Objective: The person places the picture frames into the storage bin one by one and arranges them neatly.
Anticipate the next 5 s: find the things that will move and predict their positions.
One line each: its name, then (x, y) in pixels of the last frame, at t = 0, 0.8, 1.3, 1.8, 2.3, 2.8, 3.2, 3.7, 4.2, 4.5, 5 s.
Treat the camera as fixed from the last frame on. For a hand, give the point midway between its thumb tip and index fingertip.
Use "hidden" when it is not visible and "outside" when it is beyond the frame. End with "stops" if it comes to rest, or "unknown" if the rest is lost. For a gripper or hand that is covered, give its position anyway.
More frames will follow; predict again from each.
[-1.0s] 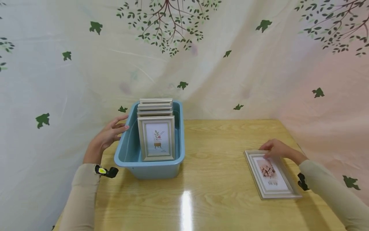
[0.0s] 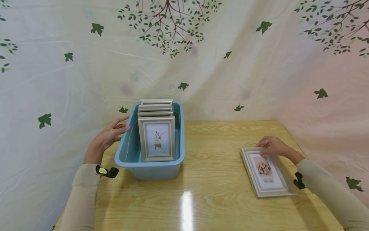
picture frame with pink flower photo: (266, 171) (251, 160) (242, 153) (238, 149) (232, 145) (228, 138) (223, 131) (218, 120) (210, 107) (204, 100) (185, 95)
right hand: (258, 150) (250, 140) (245, 132) (242, 128) (237, 125) (232, 119) (229, 111) (227, 101) (222, 87) (217, 80) (201, 75)

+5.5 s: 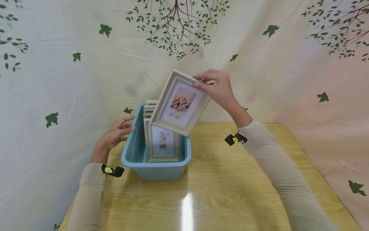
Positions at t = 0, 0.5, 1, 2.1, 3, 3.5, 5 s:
picture frame with pink flower photo: (180, 103) (172, 111) (170, 117) (166, 133) (166, 141) (165, 143) (164, 144)
right hand: (194, 81) (182, 89) (179, 96) (171, 113) (168, 124) (166, 126) (169, 127)

